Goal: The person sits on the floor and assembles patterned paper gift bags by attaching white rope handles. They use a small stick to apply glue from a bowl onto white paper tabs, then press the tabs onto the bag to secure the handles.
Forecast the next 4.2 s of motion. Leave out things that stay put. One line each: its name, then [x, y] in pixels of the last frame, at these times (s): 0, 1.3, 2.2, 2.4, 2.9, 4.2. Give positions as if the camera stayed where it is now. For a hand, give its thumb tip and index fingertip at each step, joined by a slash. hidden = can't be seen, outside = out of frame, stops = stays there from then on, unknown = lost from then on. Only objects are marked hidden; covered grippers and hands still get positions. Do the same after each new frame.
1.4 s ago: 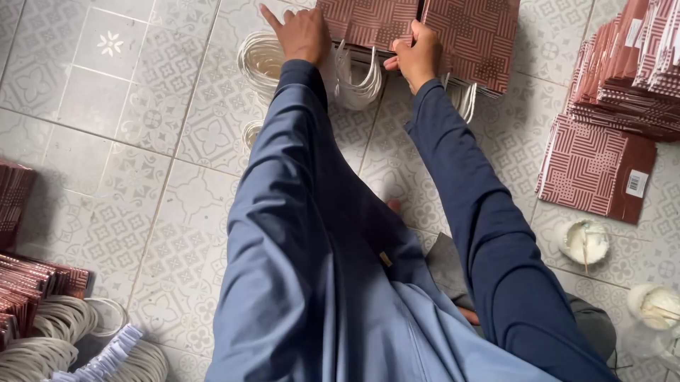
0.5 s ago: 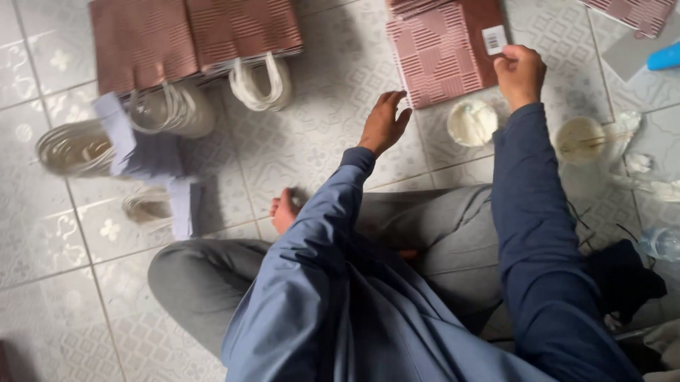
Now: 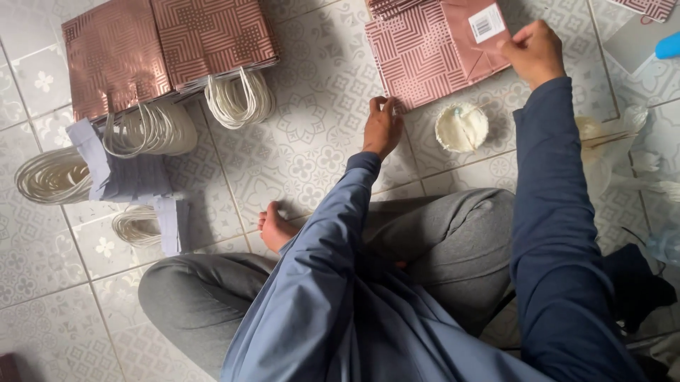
pink patterned paper bag: [444, 48] [303, 173] [260, 175] stops
white rope handle with paper tab: hidden hidden [162, 215] [165, 213] [155, 219] [369, 176]
left hand: [399, 116]/[394, 100] [233, 223]/[216, 209] [197, 226]/[170, 223] [192, 226]/[174, 222] [177, 231]/[167, 226] [368, 181]/[366, 175]
right hand: [502, 41]/[517, 42] [281, 219]/[266, 206] [181, 205]/[171, 190] [182, 205]/[171, 191] [169, 211]/[164, 201] [502, 152]/[501, 132]

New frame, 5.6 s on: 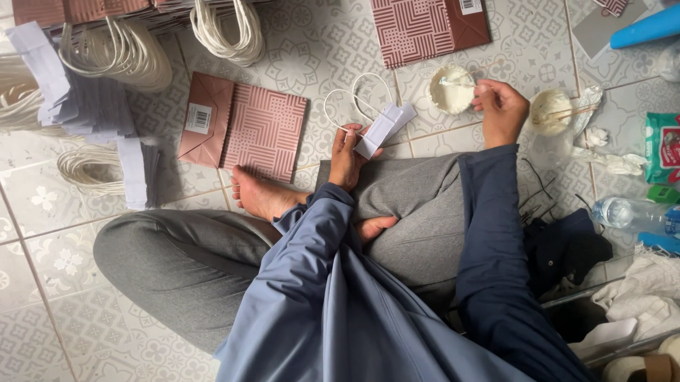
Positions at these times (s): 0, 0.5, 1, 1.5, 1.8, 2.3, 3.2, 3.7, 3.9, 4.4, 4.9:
white rope handle with paper tab: [359, 120] [358, 117] [355, 116] [354, 118] [347, 114] [347, 114] [347, 116] [343, 115] stops
small glue stick with blue tip: [462, 85] [394, 128] [397, 122] [396, 112] [388, 128] [404, 105] [396, 113] [386, 127] [382, 131] [384, 132] [393, 114]
left hand: [351, 131]/[359, 127] [352, 128]/[360, 125] [349, 127]/[358, 126] [348, 127]/[357, 126] [342, 127]/[351, 125] [342, 128]/[350, 125] [344, 128]/[352, 125] [338, 127]/[347, 124] stops
right hand: [483, 87]/[480, 80] [409, 119]/[405, 116] [410, 115]/[406, 114] [417, 109]/[414, 106] [412, 134]/[407, 128] [426, 121]/[422, 117] [418, 125]/[413, 120] [417, 132]/[411, 128] [410, 136]/[400, 132] [411, 139]/[403, 135] [418, 125]/[412, 119]

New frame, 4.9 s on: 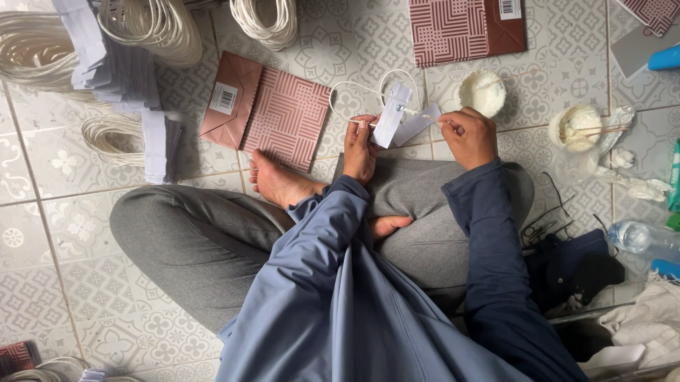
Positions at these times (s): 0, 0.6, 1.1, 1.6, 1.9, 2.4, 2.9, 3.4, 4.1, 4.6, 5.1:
white rope handle with paper tab: [369, 108] [372, 105] [362, 28] [357, 34] stops
white rope handle with paper tab: [409, 109] [409, 109] [409, 109] [409, 107] [413, 118] [386, 129] stops
small glue stick with blue tip: [420, 114] [433, 102] [486, 100] [493, 98] [497, 94] [476, 110] [412, 123] [402, 115] [417, 131] [416, 124] [423, 124]
left hand: [362, 121]/[371, 118] [364, 120]/[372, 114] [358, 36]/[358, 47] [396, 123]/[393, 118] [396, 104]/[397, 104] [370, 120]/[369, 118] [378, 122]/[372, 123] stops
right hand: [444, 127]/[439, 121] [452, 119]/[448, 113] [504, 114]/[494, 108] [505, 116]/[503, 110] [510, 113]/[511, 106] [475, 114]/[476, 106] [427, 126]/[424, 128] [418, 122]/[417, 124] [438, 128]/[434, 130] [439, 131]/[433, 128] [441, 138]/[433, 128]

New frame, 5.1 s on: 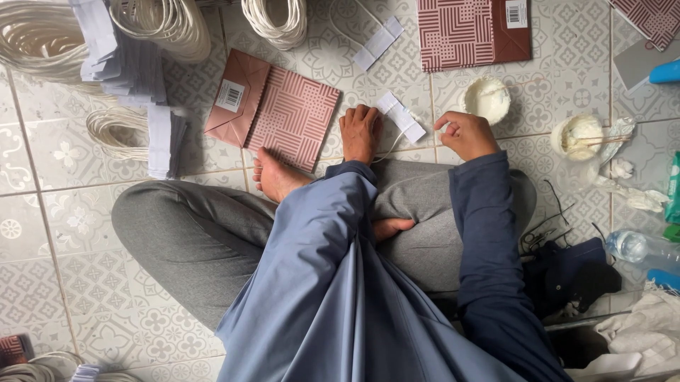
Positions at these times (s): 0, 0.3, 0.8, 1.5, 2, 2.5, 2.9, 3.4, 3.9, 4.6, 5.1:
white rope handle with paper tab: [390, 127] [388, 128] [389, 127] [388, 128] [389, 127] [389, 129] [390, 129] [381, 120] [403, 122] [423, 97] [432, 96]
small glue stick with blue tip: [427, 123] [430, 141] [428, 139] [430, 140] [419, 122] [488, 107] [494, 110] stops
left hand: [381, 120]/[376, 121] [381, 120]/[376, 122] [381, 119]/[376, 122] [380, 119]/[376, 121] [381, 119]/[375, 121] [380, 120]/[375, 121] [379, 120]/[377, 119] [379, 108]/[376, 105] [403, 101]/[403, 95] [346, 136]/[323, 103] [339, 130]/[315, 98]
right hand: [444, 138]/[437, 128] [457, 150]/[446, 146] [451, 145]/[443, 141] [452, 145]/[446, 145] [439, 134]/[434, 129] [500, 125]/[508, 123] [511, 129]/[500, 124] [527, 102]/[531, 96] [399, 115]/[401, 112] [423, 101]/[422, 95] [433, 95]/[430, 91]

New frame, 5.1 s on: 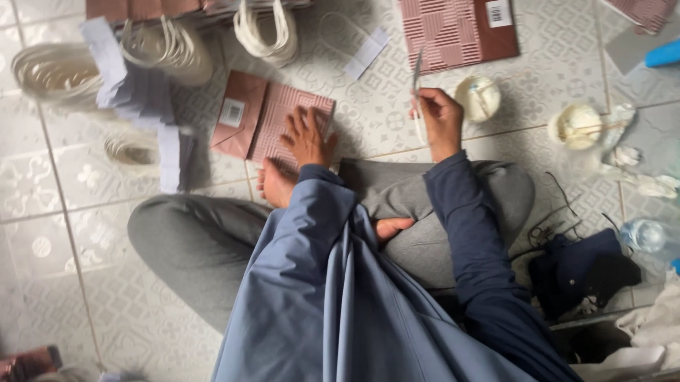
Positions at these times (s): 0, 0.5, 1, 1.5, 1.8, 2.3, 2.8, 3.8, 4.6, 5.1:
white rope handle with paper tab: [419, 98] [421, 94] [419, 93] [412, 97] [410, 97] [353, 152] [334, 141] stops
left hand: [336, 138]/[310, 109] [325, 141]/[303, 115] [316, 161]/[296, 119] [316, 162]/[298, 120] [318, 158]/[301, 122] [305, 149]/[298, 123] [302, 148]/[297, 125] [311, 138]/[301, 137] [309, 140]/[307, 140] [309, 141]/[308, 141]
right hand: [418, 96]/[415, 93] [418, 95]/[418, 92] [416, 97]/[418, 93] [413, 97]/[413, 94] [410, 99]/[412, 96] [361, 147]/[357, 140] [348, 133]/[343, 127] [341, 129]/[340, 128] [342, 125]/[341, 130] [346, 129]/[334, 129]

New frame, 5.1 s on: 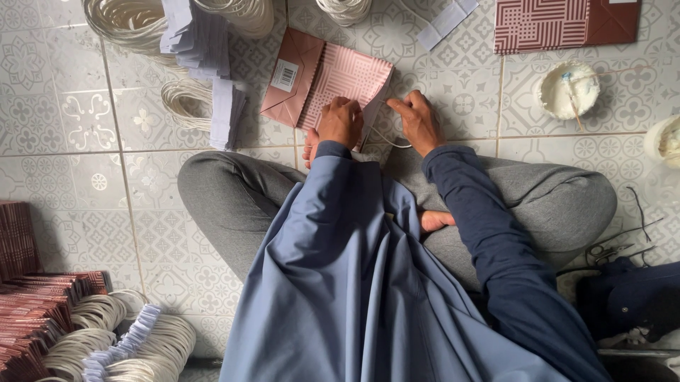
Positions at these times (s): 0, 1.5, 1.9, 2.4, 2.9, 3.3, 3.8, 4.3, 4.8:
left hand: [359, 114]/[357, 113] [360, 118]/[355, 114] [360, 117]/[355, 111] [360, 116]/[357, 108] [360, 116]/[360, 110] [368, 120]/[364, 117] [378, 98]/[371, 85] [387, 101]/[388, 73] [390, 102]/[386, 70]

